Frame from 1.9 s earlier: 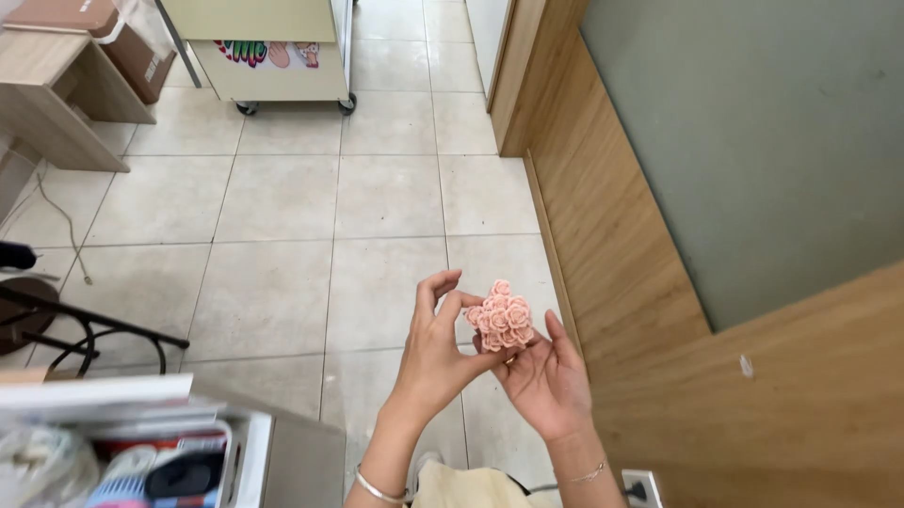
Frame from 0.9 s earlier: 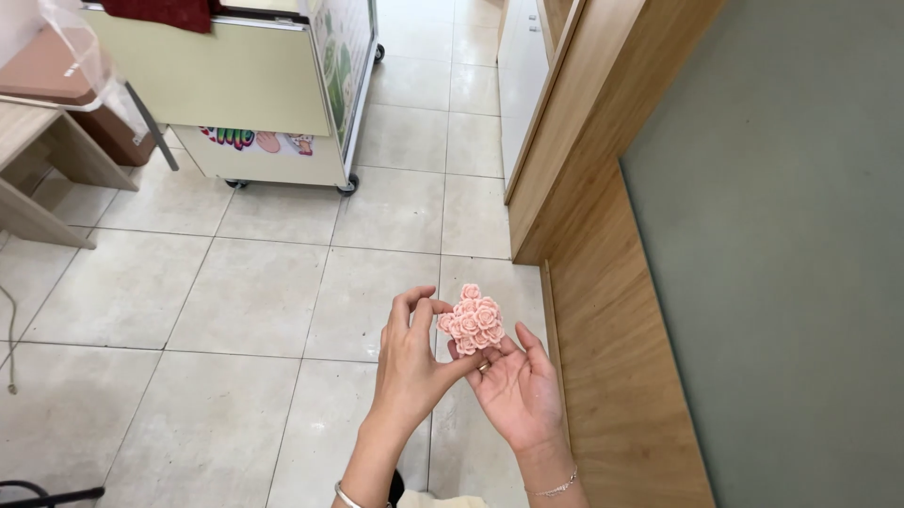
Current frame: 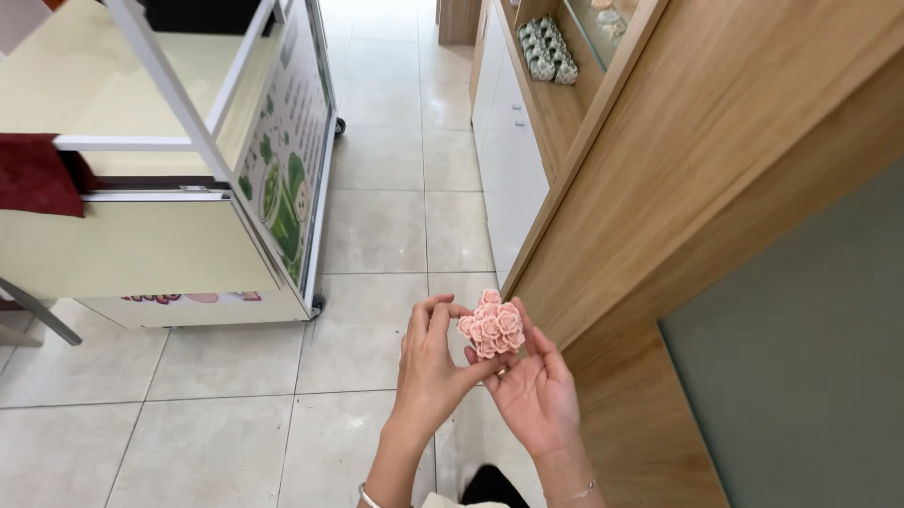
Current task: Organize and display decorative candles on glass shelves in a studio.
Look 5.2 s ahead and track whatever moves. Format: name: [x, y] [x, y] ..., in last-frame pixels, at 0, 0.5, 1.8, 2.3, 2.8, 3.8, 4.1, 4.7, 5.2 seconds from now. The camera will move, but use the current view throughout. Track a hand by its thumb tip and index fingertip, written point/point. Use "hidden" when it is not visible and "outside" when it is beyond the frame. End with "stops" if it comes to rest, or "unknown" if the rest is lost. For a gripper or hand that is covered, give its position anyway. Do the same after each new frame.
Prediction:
pink rose cluster candle: [493, 326] [504, 187] outside outside outside outside outside stops
left hand: [506, 359]/[466, 312] [519, 204]/[486, 175] outside outside outside outside outside outside outside
right hand: [541, 333]/[515, 304] [551, 179]/[520, 168] outside outside outside outside outside outside outside

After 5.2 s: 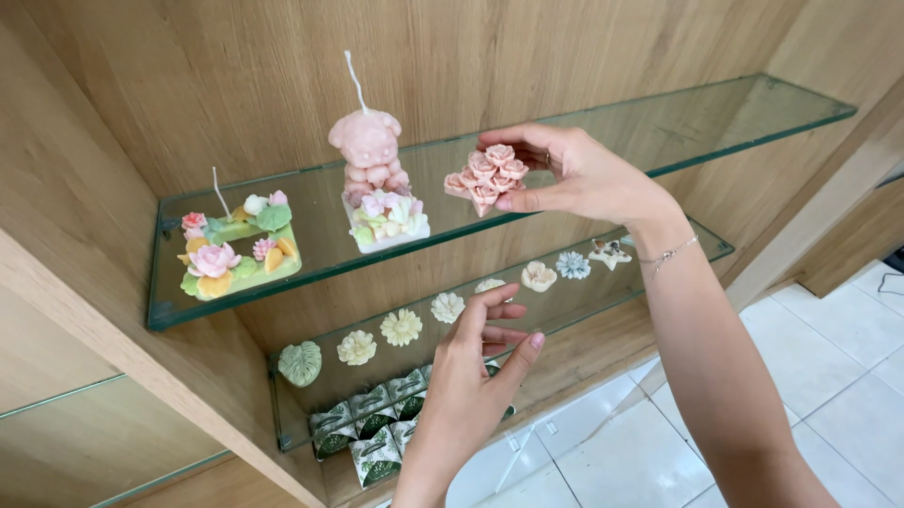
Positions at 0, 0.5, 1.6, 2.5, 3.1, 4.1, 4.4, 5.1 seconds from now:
pink rose cluster candle: [487, 178] [533, 186] hidden hidden hidden hidden hidden hidden
left hand: [539, 338]/[513, 286] [577, 396]/[555, 349] outside outside outside outside outside outside
right hand: [503, 206]/[480, 142] [638, 217]/[655, 163] outside outside outside outside outside outside

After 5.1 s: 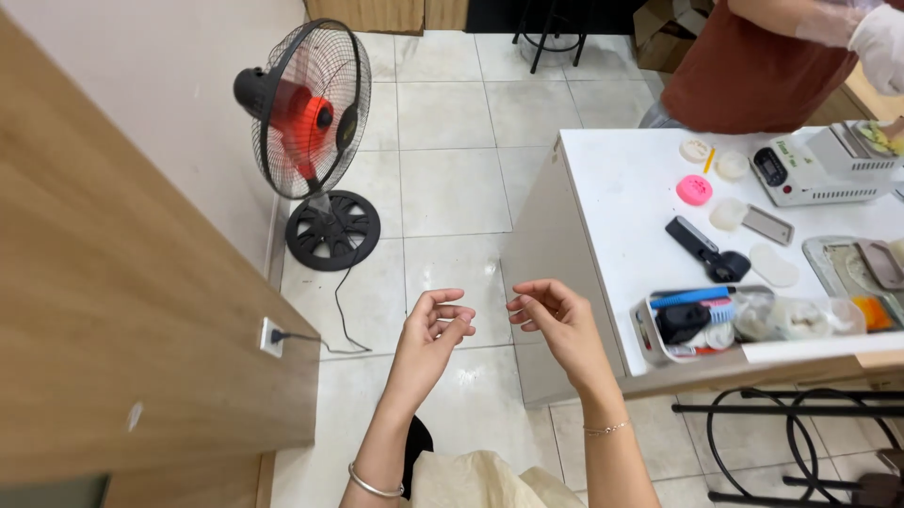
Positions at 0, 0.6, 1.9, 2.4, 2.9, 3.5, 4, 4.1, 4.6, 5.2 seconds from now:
pink and white heart candle on round base: hidden hidden hidden outside outside outside outside outside outside [854, 27]
left hand: [464, 318]/[460, 295] [450, 109]/[455, 103] outside outside outside outside outside outside outside [856, 17]/[865, 10]
right hand: [525, 298]/[515, 291] [506, 120]/[501, 120] outside outside outside outside outside outside outside outside

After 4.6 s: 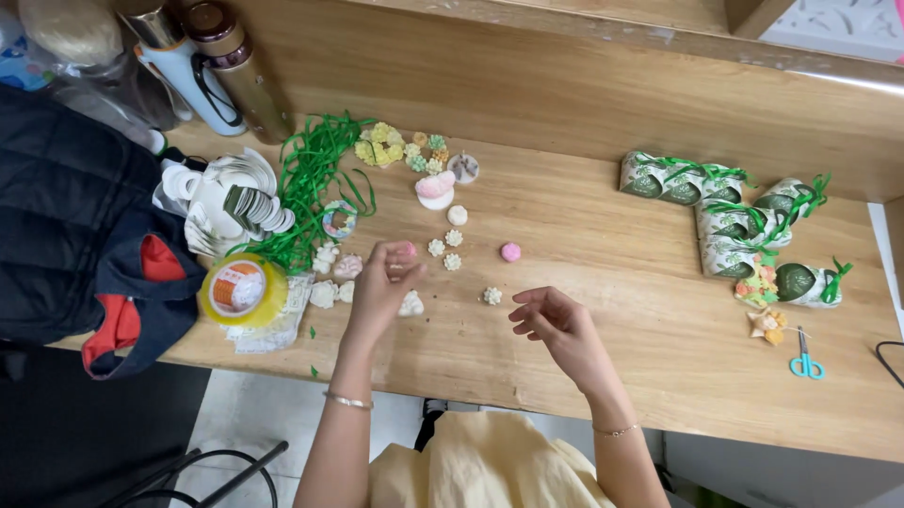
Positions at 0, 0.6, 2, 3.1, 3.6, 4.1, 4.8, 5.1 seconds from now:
pink and white heart candle on round base: [435, 189] [479, 218] [508, 238] [516, 221] [504, 183] [509, 166] [465, 167] [449, 178]
left hand: [424, 269]/[410, 248] [476, 234]/[466, 209] [497, 218]/[493, 203] [493, 201]/[488, 164] [481, 190]/[470, 152] [477, 195]/[483, 160] [380, 168]/[445, 134] [389, 158]/[448, 123]
right hand: [530, 310]/[517, 304] [598, 336]/[588, 331] [533, 230]/[507, 214] [540, 224]/[503, 201] [549, 208]/[504, 192] [520, 218]/[559, 173] [495, 258]/[517, 216] [477, 261]/[492, 218]

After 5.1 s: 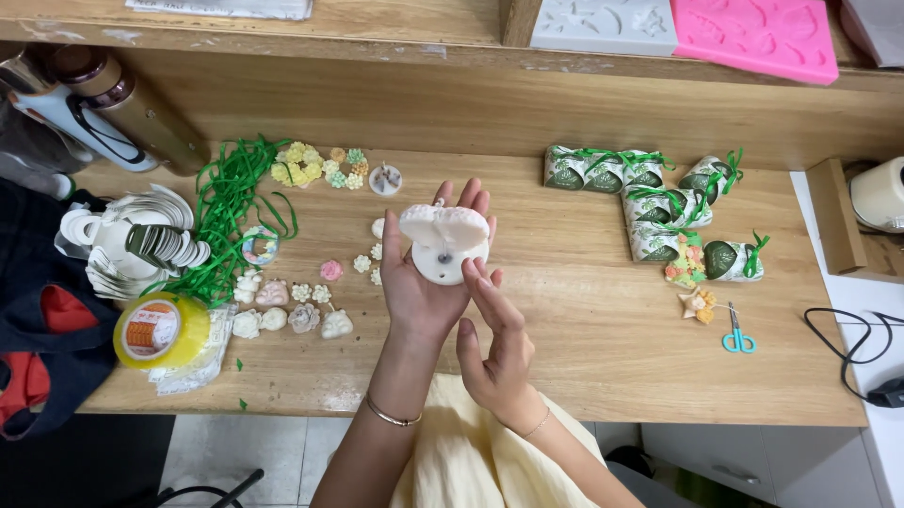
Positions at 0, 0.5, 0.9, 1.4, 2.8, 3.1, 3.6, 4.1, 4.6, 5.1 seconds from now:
pink and white heart candle on round base: [445, 238] [445, 276] [459, 304] [388, 359] outside hidden hidden hidden hidden hidden
left hand: [387, 213]/[447, 181] [386, 223]/[442, 205] [447, 305]/[453, 282] [428, 379]/[416, 386] unknown
right hand: [471, 319]/[486, 281] [525, 339]/[533, 296] [531, 320]/[470, 292] [450, 346]/[385, 358] outside unknown

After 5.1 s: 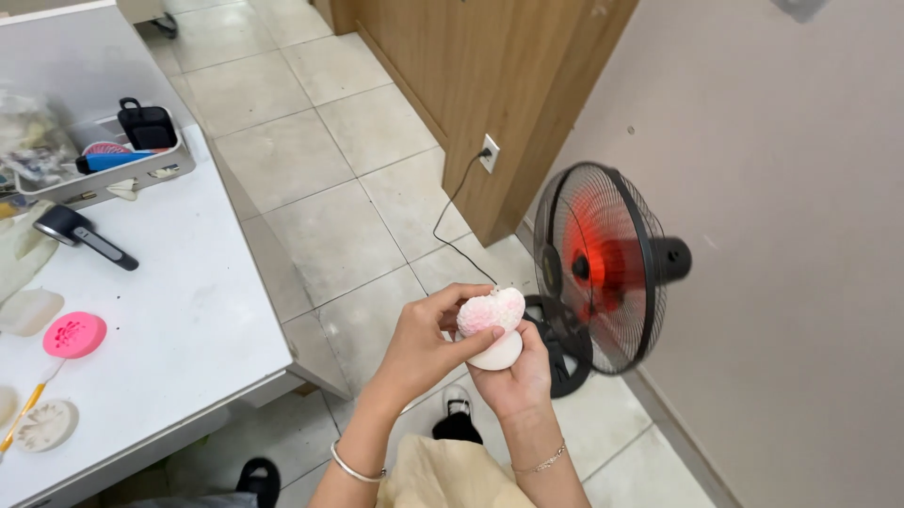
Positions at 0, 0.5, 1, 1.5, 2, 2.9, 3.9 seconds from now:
pink and white heart candle on round base: [492, 323] [466, 176] [404, 49] outside outside outside outside
left hand: [498, 333]/[492, 296] [471, 159]/[459, 141] [400, 23]/[390, 11] outside outside outside outside
right hand: [513, 320]/[493, 300] [485, 178]/[459, 168] [425, 62]/[402, 57] outside outside outside outside

